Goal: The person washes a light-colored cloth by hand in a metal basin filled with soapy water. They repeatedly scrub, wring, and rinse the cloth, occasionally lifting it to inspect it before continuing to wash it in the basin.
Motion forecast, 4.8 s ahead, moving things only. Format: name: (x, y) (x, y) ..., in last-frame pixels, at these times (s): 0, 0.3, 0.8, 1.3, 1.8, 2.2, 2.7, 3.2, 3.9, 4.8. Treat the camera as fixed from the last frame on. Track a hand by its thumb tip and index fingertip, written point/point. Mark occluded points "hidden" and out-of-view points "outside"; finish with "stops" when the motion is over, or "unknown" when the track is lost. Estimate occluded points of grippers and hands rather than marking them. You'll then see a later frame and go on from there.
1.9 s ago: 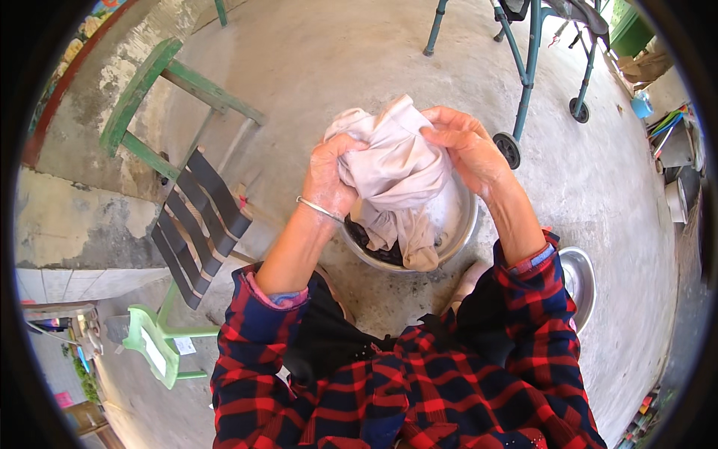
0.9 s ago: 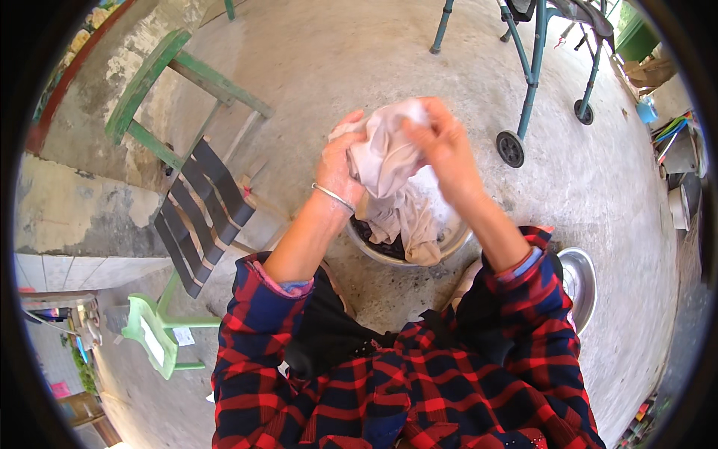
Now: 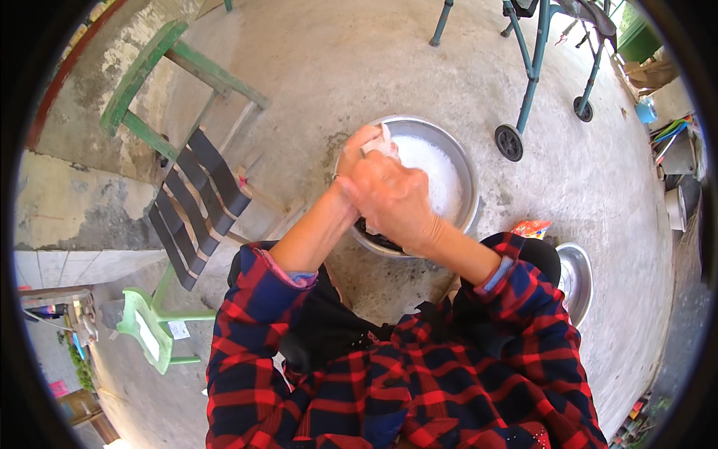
pale pink cloth garment: (381, 146) (389, 142) (406, 201) (399, 181) (390, 152) (402, 178) (393, 172) (376, 142) (393, 207) (402, 196)
left hand: (373, 130)/(383, 139) (377, 132)/(392, 141) (397, 131)/(417, 140) (382, 120)/(397, 121) (387, 124)/(394, 147) (372, 110)/(402, 118) (369, 108)/(387, 114) (383, 119)/(394, 132) (383, 125)/(397, 139) (385, 131)/(395, 145)
right hand: (353, 169)/(370, 173) (356, 161)/(372, 168) (389, 130)/(407, 133) (404, 119)/(418, 121) (365, 179)/(373, 172) (398, 112)/(393, 113) (419, 121)/(424, 116) (364, 168)/(370, 160) (383, 138)/(395, 142) (377, 151)/(385, 146)

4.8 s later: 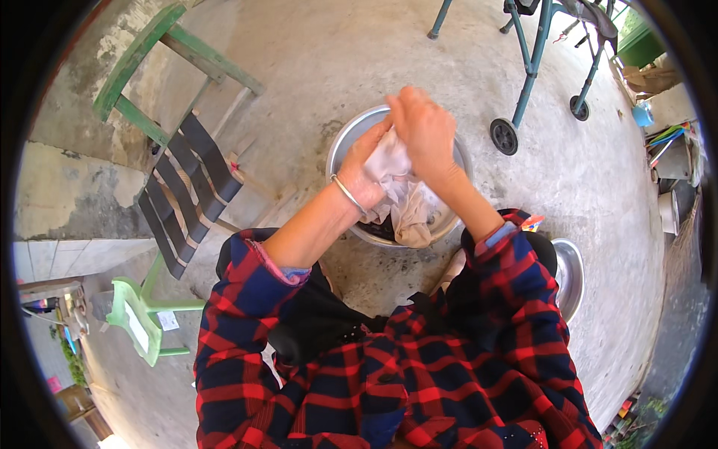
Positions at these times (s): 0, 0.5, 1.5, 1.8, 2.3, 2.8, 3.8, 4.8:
pale pink cloth garment: (396, 183) (359, 205) (400, 143) (385, 129) (404, 196) (391, 217) (404, 160) (389, 145)
left hand: (381, 118)/(390, 131) (379, 114)/(392, 123) (383, 112)/(403, 122) (379, 104)/(390, 115) (390, 116)/(406, 122) (387, 123)/(397, 131) (356, 59)/(398, 65) (382, 112)/(398, 114)
right hand: (371, 136)/(381, 132) (362, 136)/(377, 139) (465, 70)/(467, 78) (347, 156)/(364, 147) (375, 113)/(386, 116) (372, 129)/(387, 135) (406, 115)/(403, 87) (381, 150)/(396, 125)

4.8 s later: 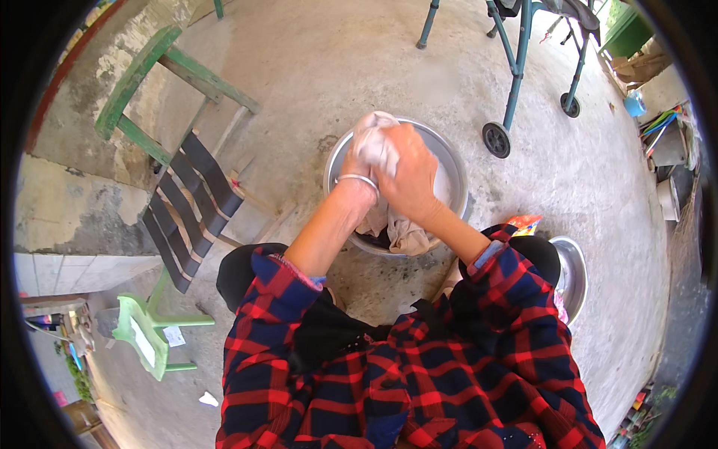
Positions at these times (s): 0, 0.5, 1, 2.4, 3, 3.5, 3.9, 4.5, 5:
pale pink cloth garment: (379, 155) (407, 167) (381, 163) (405, 168) (344, 171) (420, 186) (454, 177) (372, 181) (398, 176)
left hand: (372, 124)/(387, 125) (384, 138)/(397, 133) (368, 131)/(388, 128) (382, 129)/(400, 125) (347, 115)/(369, 123) (406, 129)/(422, 135) (428, 125)/(444, 127) (382, 148)/(405, 150) (381, 164)/(399, 160)
right hand: (371, 159)/(384, 135) (389, 127)/(403, 109) (372, 159)/(379, 129) (415, 115)/(417, 105) (355, 161)/(368, 134) (408, 142)/(420, 122) (425, 124)/(439, 112) (380, 169)/(394, 145) (392, 165)/(396, 142)

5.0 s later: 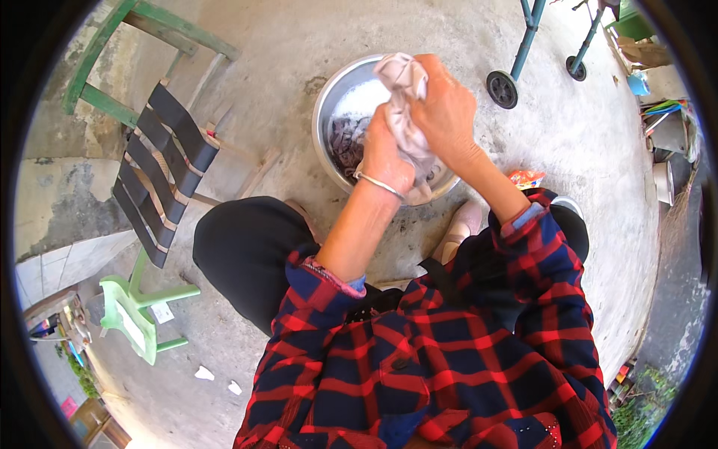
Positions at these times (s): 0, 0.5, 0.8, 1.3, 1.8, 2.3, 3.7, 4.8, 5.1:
pale pink cloth garment: (406, 112) (387, 119) (413, 128) (422, 131) (399, 109) (381, 123) (413, 128) (433, 110) (414, 119)
left hand: (385, 98)/(408, 95) (376, 94)/(399, 91) (371, 75)/(408, 81) (382, 80)/(385, 60) (335, 92)/(358, 76) (358, 99)/(378, 98) (333, 103)/(362, 93) (398, 94)/(411, 102) (347, 83)/(378, 79)
right hand: (401, 99)/(405, 72) (380, 121)/(384, 90) (432, 85)/(438, 51) (438, 91)/(432, 68) (443, 83)/(447, 59) (388, 131)/(392, 102) (468, 102)/(438, 99) (474, 78)/(457, 65) (462, 106)/(445, 85)

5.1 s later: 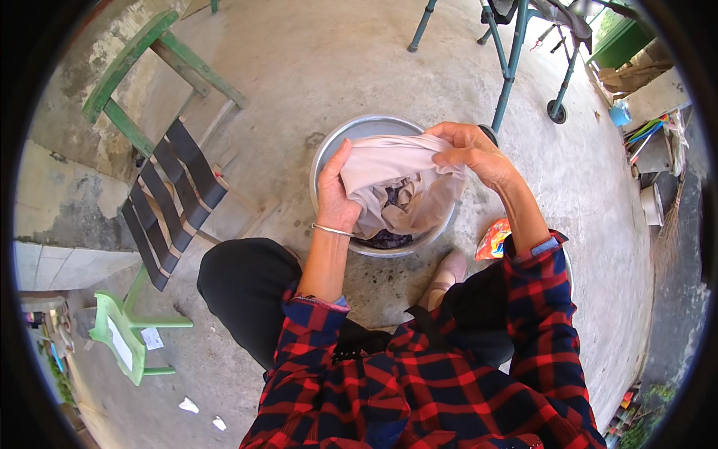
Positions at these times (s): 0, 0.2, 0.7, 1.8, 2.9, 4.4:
pale pink cloth garment: (398, 174) (398, 171) (398, 193) (399, 201) (395, 167) (415, 199)
left hand: (343, 141)/(369, 138) (347, 148)/(365, 137) (373, 154)/(391, 157) (393, 161)/(402, 160) (334, 160)/(368, 152) (357, 166)/(374, 176)
right hand: (439, 160)/(425, 143) (432, 147)/(426, 139) (387, 150)/(397, 156) (396, 141)/(411, 145) (426, 146)/(416, 124) (354, 198)/(361, 195)

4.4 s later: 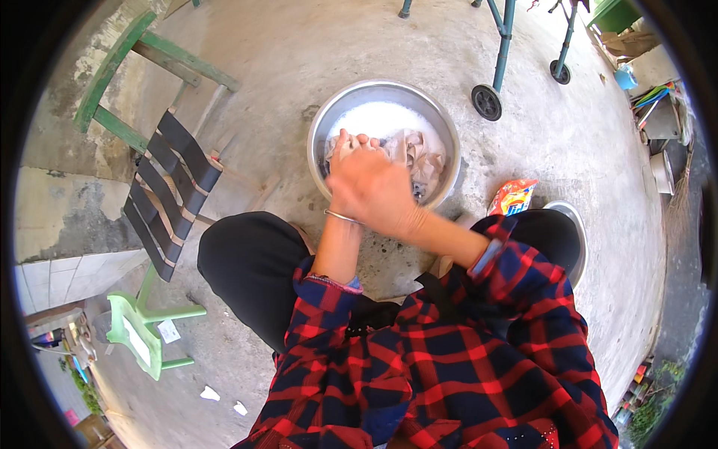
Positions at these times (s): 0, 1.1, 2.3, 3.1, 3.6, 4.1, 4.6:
pale pink cloth garment: (413, 159) (377, 108) (369, 135) (359, 96) (371, 89) (371, 86) (377, 87)
left hand: (349, 131)/(368, 140) (298, 37)/(340, 50) (378, 89)/(385, 90) (233, 53)/(267, 43) (243, 49)/(277, 41) (246, 47)/(286, 43) (252, 47)/(291, 45)
right hand: (348, 163)/(355, 160) (442, 98)/(449, 94) (404, 89)/(383, 70) (451, 69)/(431, 71) (478, 46)/(442, 48) (491, 41)/(456, 42) (502, 40)/(468, 38)

